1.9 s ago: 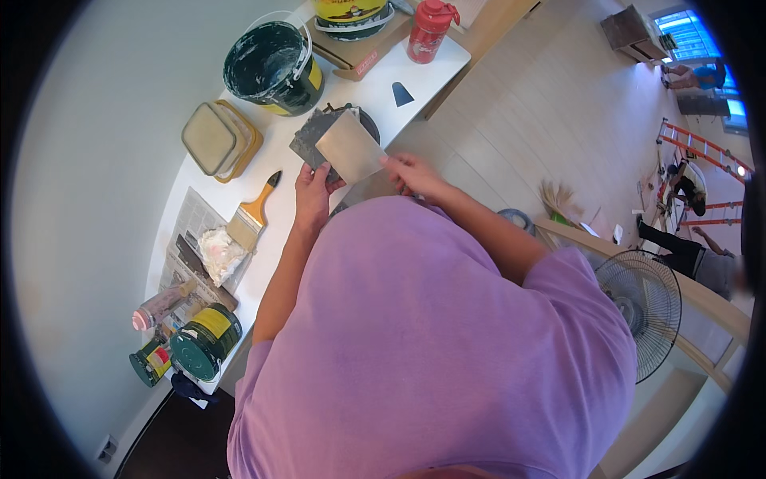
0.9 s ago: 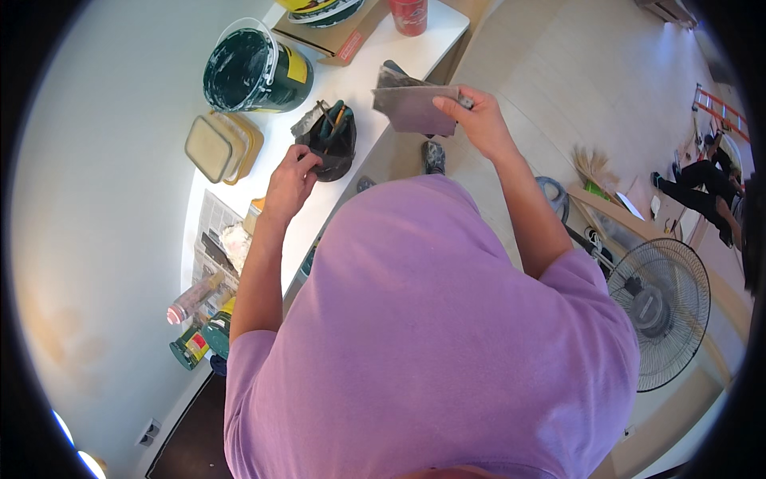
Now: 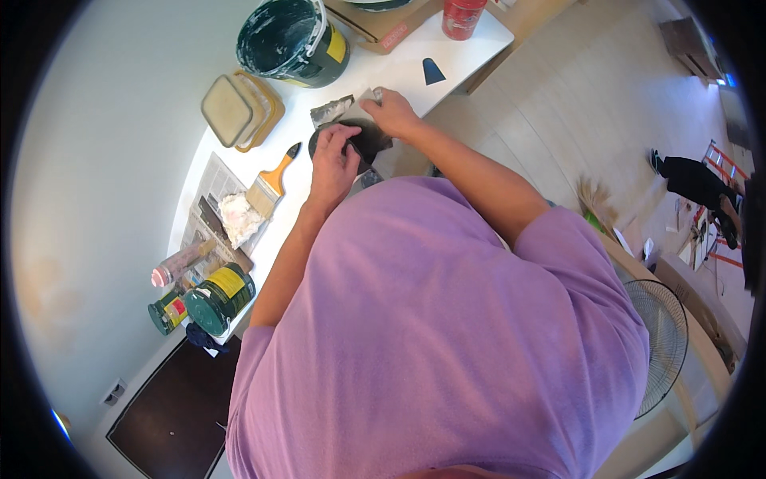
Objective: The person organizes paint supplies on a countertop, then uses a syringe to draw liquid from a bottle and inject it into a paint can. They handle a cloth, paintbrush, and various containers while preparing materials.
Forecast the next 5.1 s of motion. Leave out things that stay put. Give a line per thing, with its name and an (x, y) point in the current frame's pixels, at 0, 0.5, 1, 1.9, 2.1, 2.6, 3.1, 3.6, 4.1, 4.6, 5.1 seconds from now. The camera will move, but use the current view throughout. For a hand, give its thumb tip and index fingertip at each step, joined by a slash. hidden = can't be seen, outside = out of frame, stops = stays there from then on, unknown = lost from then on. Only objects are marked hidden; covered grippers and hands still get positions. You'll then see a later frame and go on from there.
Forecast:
black zippered pouch: (343, 144) (337, 155) (340, 154) (341, 151) (333, 153) (333, 168) (335, 167) (332, 160) (334, 160) (329, 160) (328, 149)
stack of metal scraper blades: (369, 125) (372, 129) (381, 132) (356, 145) (338, 147) (326, 166) (328, 171) (332, 164) (331, 164) (328, 161) (328, 152)
small dark blue scraper: (433, 72) (433, 72) (433, 72) (433, 72) (433, 72) (433, 72) (433, 72) (433, 72) (438, 101) hidden hidden
left hand: (350, 147)/(357, 129) (348, 137)/(332, 121) (362, 140)/(344, 129) (342, 144)/(348, 152) (299, 152)/(312, 154) (293, 176)/(302, 183) (284, 170)/(296, 175) (288, 156)/(298, 167) (287, 149)/(299, 155) (286, 148)/(298, 152) (300, 152)/(303, 155)
right hand: (362, 105)/(373, 101) (361, 118)/(363, 118) (363, 112)/(365, 112) (378, 131)/(379, 136) (357, 135)/(358, 140) (333, 140)/(342, 134) (336, 127)/(339, 125) (390, 99)/(397, 78) (440, 111)/(438, 101) (431, 93)/(430, 79) (455, 212)/(457, 213)

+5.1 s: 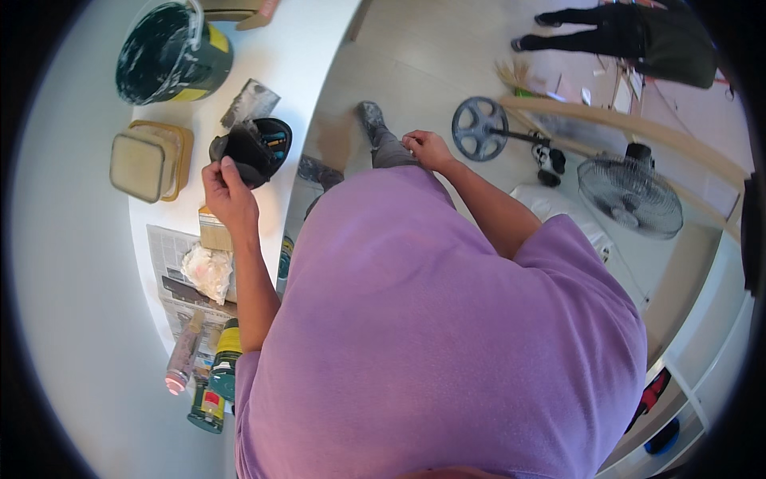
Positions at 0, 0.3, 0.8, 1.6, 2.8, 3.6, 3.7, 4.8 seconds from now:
small dark blue scraper: hidden hidden (271, 106) (233, 124) (396, 188) (443, 235) (447, 243) hidden
left hand: (226, 160)/(231, 162) (281, 147)/(271, 144) (325, 169)/(311, 165) (255, 122)/(242, 122) (379, 197)/(376, 206) (447, 242)/(432, 243) (451, 250)/(437, 251) (375, 230)/(366, 229)
right hand: (404, 141)/(405, 142) (400, 161)/(400, 162) (410, 200)/(421, 185) (419, 173)/(426, 159) (405, 203)/(410, 195) (429, 256)/(424, 252) (438, 256)/(430, 252) (554, 322)/(555, 322)

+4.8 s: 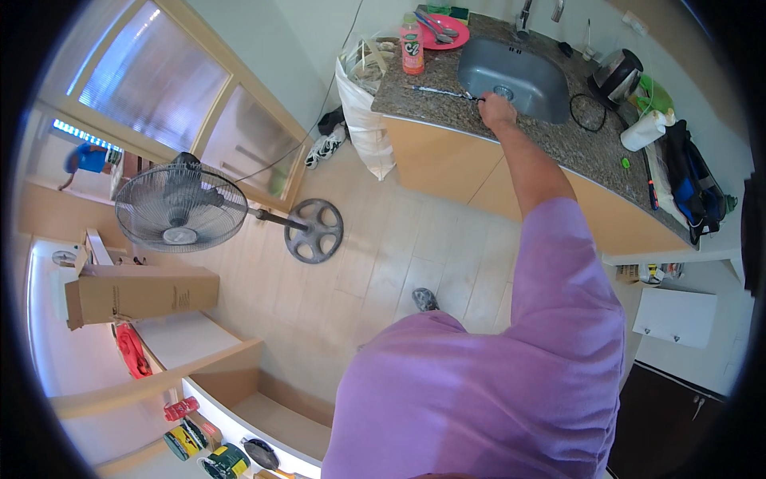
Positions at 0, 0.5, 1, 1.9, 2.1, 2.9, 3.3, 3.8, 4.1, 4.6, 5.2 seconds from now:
black zippered pouch: (261, 453) (261, 453) (261, 453) (264, 452) (264, 452) (267, 450) (259, 465) (264, 466) (264, 465) (272, 464) (273, 477)
small dark blue scraper: hidden hidden hidden (266, 368) (250, 402) hidden hidden hidden hidden hidden hidden
left hand: (344, 390)/(348, 391) (331, 380)/(334, 381) (340, 383)/(344, 383) (263, 432)/(258, 439) (263, 452)/(266, 452) (279, 445)/(291, 441) (275, 458)/(281, 454) (277, 455)/(285, 454) (279, 454)/(287, 458) (284, 457)/(291, 458) outside
right hand: (479, 99)/(483, 94) (451, 97)/(454, 95) (441, 262)/(445, 260) (266, 362)/(266, 356) (248, 402)/(244, 397) (255, 438)/(261, 430) (259, 469)/(258, 462) (262, 471)/(258, 466) (261, 469)/(260, 468) (260, 461)/(261, 464) outside

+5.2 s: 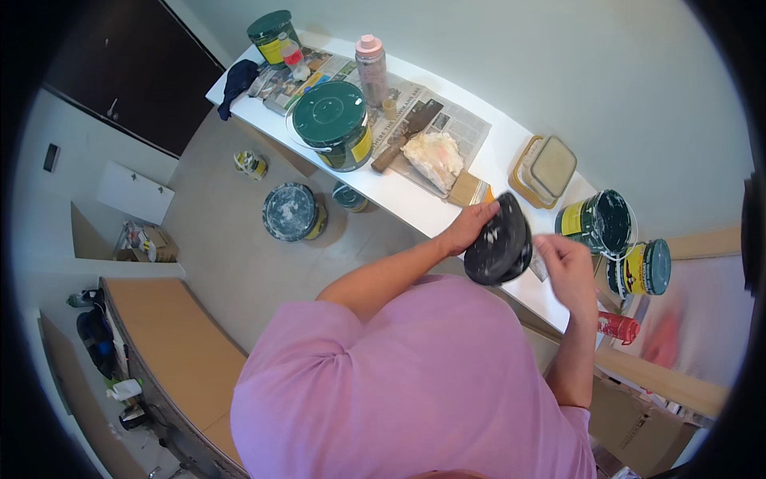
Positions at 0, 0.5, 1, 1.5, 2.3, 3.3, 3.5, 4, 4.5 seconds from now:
black zippered pouch: (499, 241) (463, 250) (411, 253) (299, 270) (240, 260) (266, 289) (270, 294) (272, 287) (271, 267)
slim silver-gray utility knife: hidden (277, 106) (277, 106) (277, 106) (273, 105) (332, 326) (334, 348) (322, 349) (296, 322)
left hand: (496, 203)/(508, 217) (481, 216)/(487, 238) (427, 224)/(436, 238) (300, 241)/(313, 245) (245, 243)/(256, 248) (277, 286)/(287, 289) (280, 296)/(289, 299) (291, 284)/(295, 296) (287, 254)/(298, 266)
right hand: (539, 239)/(537, 243) (505, 212)/(492, 220) (450, 215)/(444, 218) (284, 183)/(290, 177) (280, 116)/(289, 109) (336, 323)/(335, 316) (334, 347)/(339, 338) (324, 345)/(334, 335) (298, 317)/(319, 303)

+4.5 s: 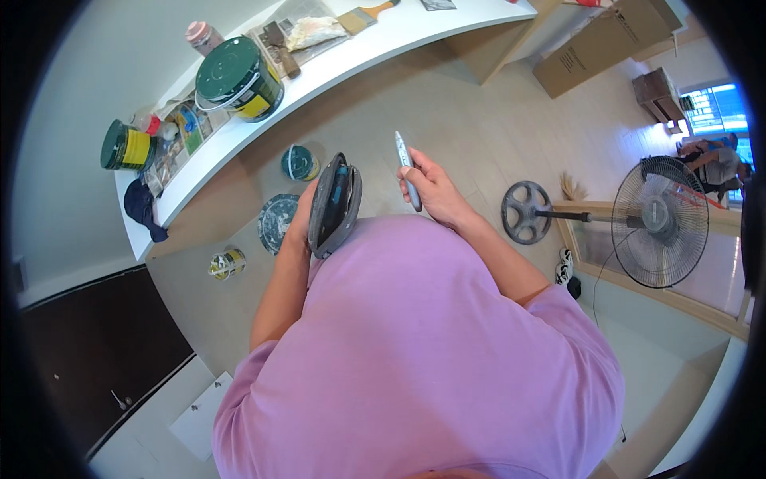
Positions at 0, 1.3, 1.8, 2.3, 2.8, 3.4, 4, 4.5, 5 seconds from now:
black zippered pouch: (334, 206) (346, 232) (348, 223) (356, 228) (365, 226) (360, 216) (451, 156) (425, 65) (408, 27)
slim silver-gray utility knife: (407, 170) (341, 231) (332, 235) (343, 241) (348, 241) hidden hidden hidden hidden
left hand: (328, 176)/(346, 173) (353, 161)/(371, 162) (338, 153)/(373, 159) (364, 173)/(367, 149) (395, 181)/(409, 187) (398, 169)/(399, 175) (426, 110)/(436, 112) (412, 36)/(414, 46) (406, 11)/(397, 22)
right hand: (402, 170)/(395, 152) (365, 221)/(369, 211) (373, 191)/(382, 188) (394, 191)/(397, 206) (412, 190)/(423, 204) (373, 225)/(387, 215) (479, 127)/(474, 137) (488, 71)/(488, 73) outside

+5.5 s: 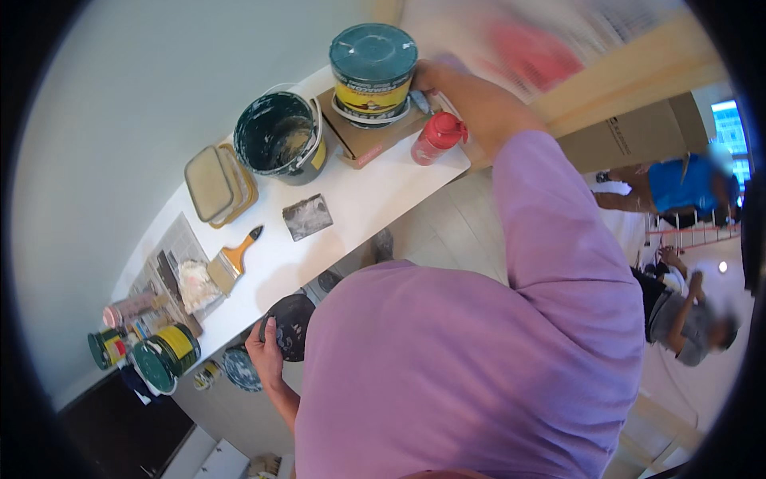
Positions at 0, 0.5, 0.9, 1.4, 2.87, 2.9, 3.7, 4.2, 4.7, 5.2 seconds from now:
black zippered pouch: (291, 327) (287, 312) (260, 309) (245, 286) (241, 287) (241, 286) (249, 284) (258, 279) (253, 269) (273, 274)
large gray utility knife: (420, 101) (421, 97) (463, 32) (344, 207) (308, 241) (307, 240) (262, 246) (266, 284) (259, 294) (282, 261)
left hand: (269, 319)/(277, 322) (267, 301)/(273, 310) (243, 296)/(247, 303) (238, 262)/(233, 266) (225, 295)/(224, 287) (225, 294)/(224, 285) (247, 295)/(241, 291) (274, 288)/(258, 275) (264, 280)/(249, 267) (264, 273)/(267, 270)
right hand: (410, 92)/(405, 82) (409, 91)/(407, 69) (445, 45)/outside (363, 181)/(364, 186) (315, 223)/(305, 237) (314, 223)/(305, 238) (263, 261)/(268, 255) (273, 286)/(273, 277) (264, 297)/(261, 287) (268, 261)/(277, 264)

